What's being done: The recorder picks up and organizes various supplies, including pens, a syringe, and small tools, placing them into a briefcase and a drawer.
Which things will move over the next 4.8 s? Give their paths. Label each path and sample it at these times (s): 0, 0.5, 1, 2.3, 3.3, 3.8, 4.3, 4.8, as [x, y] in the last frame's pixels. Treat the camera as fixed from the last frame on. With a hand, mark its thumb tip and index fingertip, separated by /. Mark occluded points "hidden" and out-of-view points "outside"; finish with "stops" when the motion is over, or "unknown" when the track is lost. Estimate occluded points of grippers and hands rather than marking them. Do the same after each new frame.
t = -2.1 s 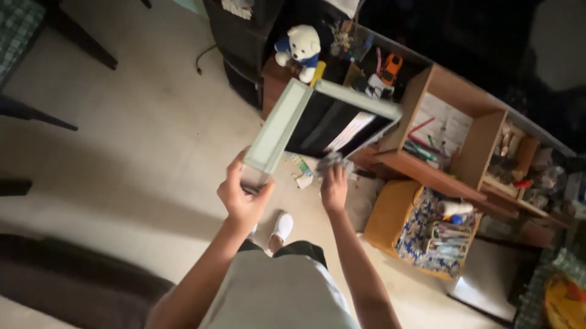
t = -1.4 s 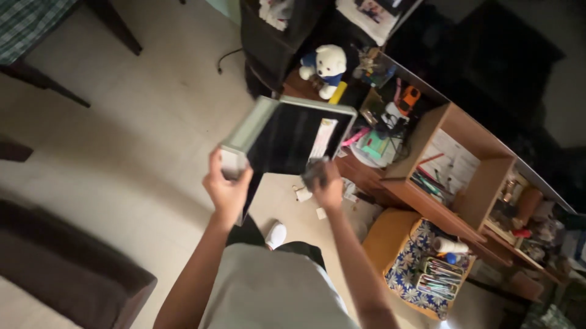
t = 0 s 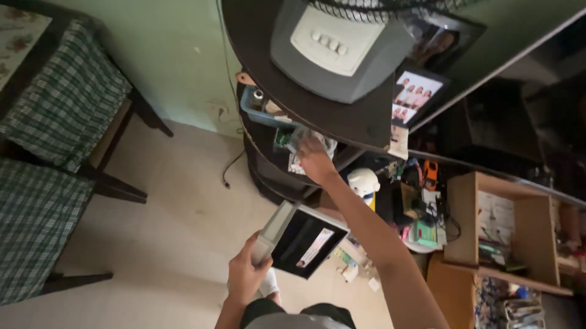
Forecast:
silver briefcase with black lining: [298, 239] [353, 256] [454, 327] outside [541, 303] [545, 306] stops
gray cloth: [307, 141] [322, 154] hidden hidden hidden hidden hidden hidden
left hand: [269, 257]/[257, 231] [316, 255]/[306, 234] [435, 284]/[426, 266] [488, 312]/[488, 304] [505, 273]/[511, 263] [532, 289]/[540, 273] [579, 288]/[583, 279] [465, 227]/[468, 216]
right hand: [305, 161]/[300, 153] [398, 268]/[398, 259] outside outside outside outside [585, 282]/outside [488, 240]/[483, 235]

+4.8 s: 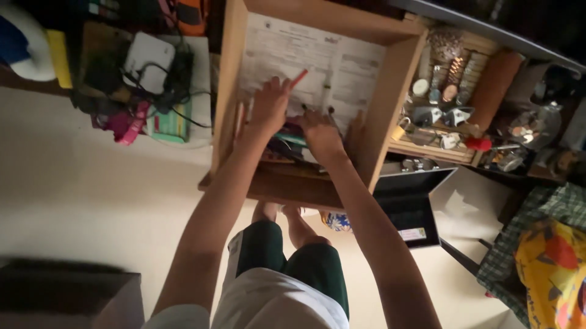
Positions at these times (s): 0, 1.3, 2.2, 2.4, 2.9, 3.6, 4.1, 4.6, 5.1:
bunch of red and dark pencils: [293, 114] [326, 116] [391, 163] [392, 166] [380, 162] [430, 182] [392, 191] [399, 182] [399, 182]
orange pencil: hidden [306, 99] [327, 138] [323, 135] [331, 114] [427, 180] [388, 192] hidden hidden
left hand: [279, 104]/[287, 85] [317, 130]/[314, 91] [312, 120]/[317, 117] [311, 117]/[325, 109] [307, 118]/[313, 112] [406, 184]/[404, 171] [417, 206]/[425, 193] [366, 140]/[372, 133] [322, 125]/[332, 120]
right hand: [307, 127]/[299, 119] [322, 128]/[318, 117] [388, 157]/[384, 153] [390, 161]/[385, 155] [378, 156]/[376, 148] [419, 182]/[413, 171] [388, 187]/[390, 188] [376, 187]/[385, 185] [413, 173]/[419, 165]

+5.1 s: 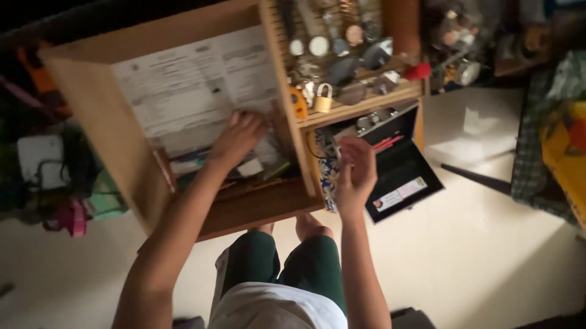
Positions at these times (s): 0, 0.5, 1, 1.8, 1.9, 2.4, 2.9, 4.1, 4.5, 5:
bunch of purple and gray pens: [266, 133] [251, 145] [274, 168] [346, 182] [347, 182] [309, 189] [405, 165] [377, 145] stops
yellow and purple pencils: [273, 123] [273, 123] [273, 123] [281, 142] [277, 140] [301, 177] [402, 154] [373, 137] stops
left hand: [254, 137]/[262, 126] [240, 141]/[243, 133] [258, 183]/[265, 172] [266, 136]/[284, 127] [260, 134]/[279, 126] [275, 200]/[273, 197] [373, 210]/[386, 185] [269, 156]/[277, 151] [279, 152]/[283, 147] [279, 153]/[281, 150]
right hand: [345, 153]/[347, 142] [317, 168]/[310, 158] [281, 167]/[281, 162] [348, 175]/[338, 175] [347, 175]/[337, 175] [311, 183]/[299, 167] [392, 163]/[396, 164] [374, 153]/[387, 142] [368, 160]/[379, 145] [365, 180]/[370, 166]

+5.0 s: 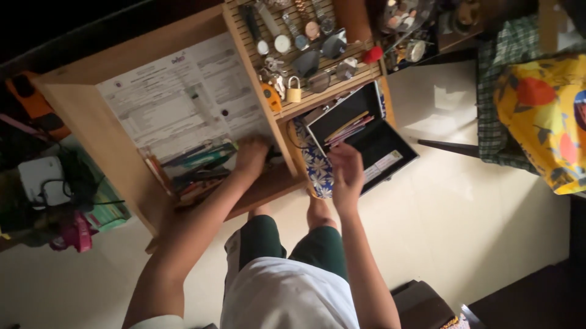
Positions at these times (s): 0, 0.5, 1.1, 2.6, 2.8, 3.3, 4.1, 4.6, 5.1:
small black and yellow tool: hidden hidden hidden [234, 147] [246, 144] [321, 159] [285, 224] [267, 257] [248, 252]
green mint tin: [247, 152] [247, 152] [247, 152] [247, 152] [248, 149] [251, 144] [236, 250] [253, 284] [240, 282]
left hand: [262, 151]/[263, 148] [254, 145]/[248, 145] [396, 114]/[399, 91] [227, 131]/[224, 131] [240, 138]/[236, 131] [243, 144]/[250, 135] [241, 281]/[229, 255] outside/[249, 321] [221, 303]/[250, 280]
right hand: [337, 160]/[339, 147] [347, 159]/[349, 151] [403, 86]/[398, 87] [283, 157]/[277, 141] [255, 154]/[252, 144] [311, 164]/[312, 162] [258, 238]/[258, 221] [261, 252]/[249, 256] [237, 267]/[244, 261]

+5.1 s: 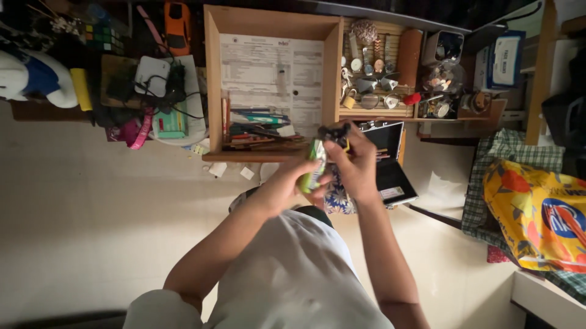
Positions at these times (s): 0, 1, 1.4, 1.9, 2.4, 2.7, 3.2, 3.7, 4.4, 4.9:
small black and yellow tool: [338, 137] [371, 167] [373, 172] [363, 157] [412, 121] [400, 162] [378, 196] [297, 201] [293, 167] [272, 183]
green mint tin: [312, 167] [336, 167] [340, 168] [331, 159] [325, 168] [331, 206] [323, 199] [278, 185] [230, 170] hidden
left hand: [310, 160]/[328, 160] [349, 176]/[337, 149] [352, 179]/[344, 143] [345, 170]/[338, 144] [342, 177]/[340, 149] [334, 223]/[346, 195] [322, 210]/[334, 189] [293, 185]/[290, 165] [240, 178]/[213, 172] [270, 196]/[265, 182]
right hand: [327, 144]/[328, 147] [366, 154]/[353, 138] [360, 158]/[349, 142] [355, 147]/[344, 137] [394, 114]/[378, 131] [373, 163]/[352, 167] [355, 215]/[341, 186] [277, 217]/[295, 162] [293, 164]/[286, 156] [274, 187]/[274, 178]

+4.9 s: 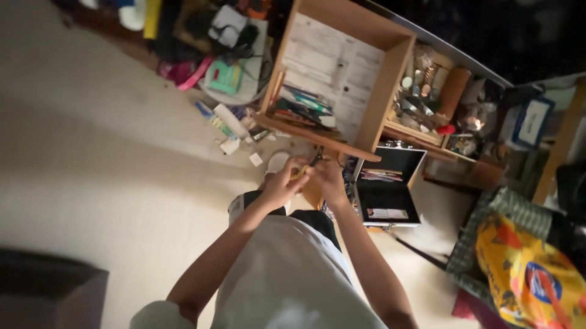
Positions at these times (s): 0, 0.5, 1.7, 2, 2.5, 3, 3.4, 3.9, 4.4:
small black and yellow tool: [309, 165] [208, 192] outside outside outside hidden hidden hidden hidden
left hand: [307, 176]/[304, 163] [200, 215]/[193, 205] outside outside outside outside outside [85, 82]/[65, 84] [250, 176]/[253, 174]
right hand: [309, 170]/[311, 162] [215, 185]/[211, 163] outside outside outside outside outside [23, 161]/[20, 137] [234, 218]/[236, 210]

